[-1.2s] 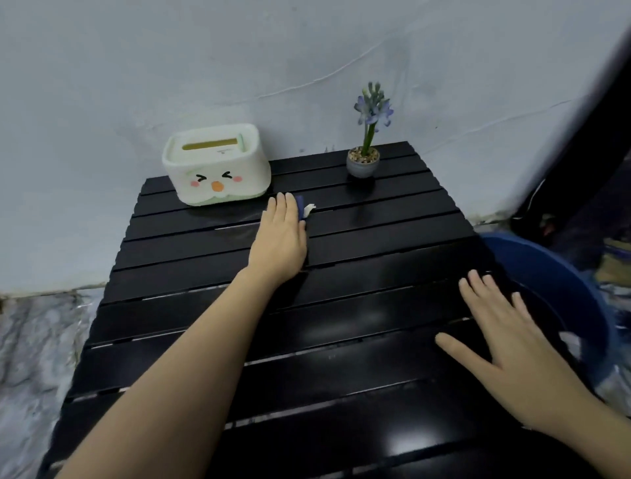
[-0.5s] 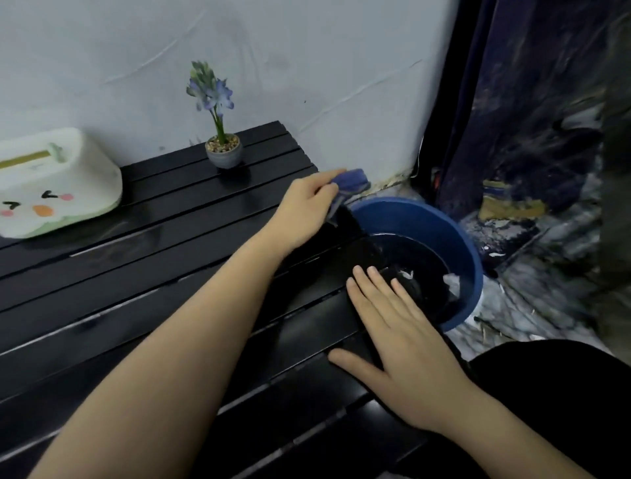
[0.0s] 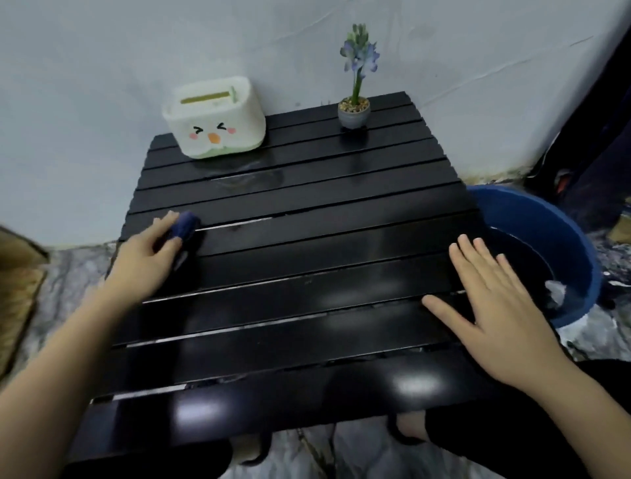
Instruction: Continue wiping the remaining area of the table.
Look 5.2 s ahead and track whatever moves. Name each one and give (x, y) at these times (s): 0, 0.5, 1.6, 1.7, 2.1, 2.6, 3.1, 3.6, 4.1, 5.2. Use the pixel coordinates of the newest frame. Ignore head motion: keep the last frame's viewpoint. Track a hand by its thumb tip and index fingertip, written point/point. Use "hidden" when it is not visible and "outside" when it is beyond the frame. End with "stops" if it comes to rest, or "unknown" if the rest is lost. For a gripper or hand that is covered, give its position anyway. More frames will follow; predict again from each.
blue cloth: (181, 233) (314, 209) (163, 268) (146, 300) (291, 269) (501, 232) (358, 276) (204, 327) (455, 287) (139, 338)
left hand: (176, 240)/(176, 214) (315, 212)/(298, 185) (148, 257)/(170, 255) (134, 300)/(137, 288) (289, 288)/(273, 254) (491, 242)/(487, 217) (357, 273)/(370, 253) (204, 363)/(178, 340) (455, 309)/(439, 266) (124, 357)/(120, 327)
right hand: (430, 297)/(454, 243) (425, 297)/(453, 245) (451, 305)/(479, 245) (456, 314)/(488, 253) (452, 321)/(488, 264) (473, 340)/(507, 286) (481, 366)/(520, 293) (471, 386)/(515, 297) (498, 398)/(550, 314) (297, 357)/(316, 281)

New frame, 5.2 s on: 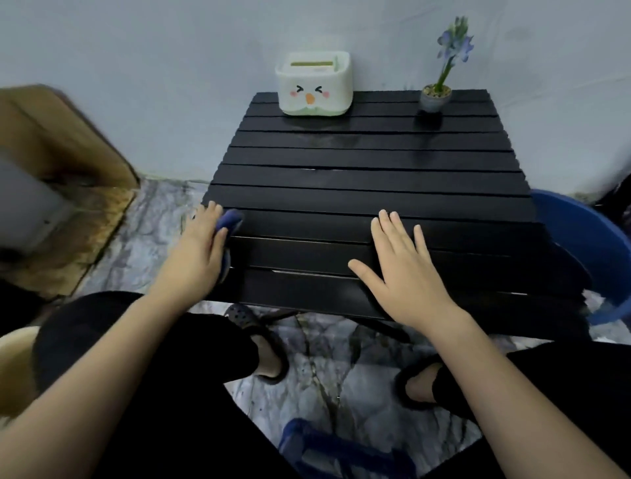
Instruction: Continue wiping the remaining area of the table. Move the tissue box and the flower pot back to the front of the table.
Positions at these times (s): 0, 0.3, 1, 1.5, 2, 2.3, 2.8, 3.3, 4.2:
blue cloth: (228, 233) (235, 245) (215, 250) stops
white tissue box with cartoon face: (314, 84) (314, 84) (314, 84) (313, 83) (315, 118) (314, 125) (309, 126) stops
small gray pot with purple flower: (435, 99) (435, 99) (435, 99) (435, 99) (435, 99) (435, 99) (435, 99) (432, 99) (388, 143)
left hand: (226, 232)/(223, 216) (239, 251)/(230, 223) (292, 116)/(272, 81) (301, 106)/(285, 59) (296, 144)/(279, 95) (299, 149)/(275, 94) (386, 96)/(387, 72) (416, 153)/(411, 136) (381, 201)/(385, 183)
right hand: (354, 259)/(377, 216) (345, 263)/(369, 221) (335, 111)/(359, 78) (322, 98)/(343, 56) (327, 140)/(349, 87) (326, 143)/(355, 90) (415, 106)/(421, 83) (416, 106)/(419, 85) (371, 153)/(370, 126)

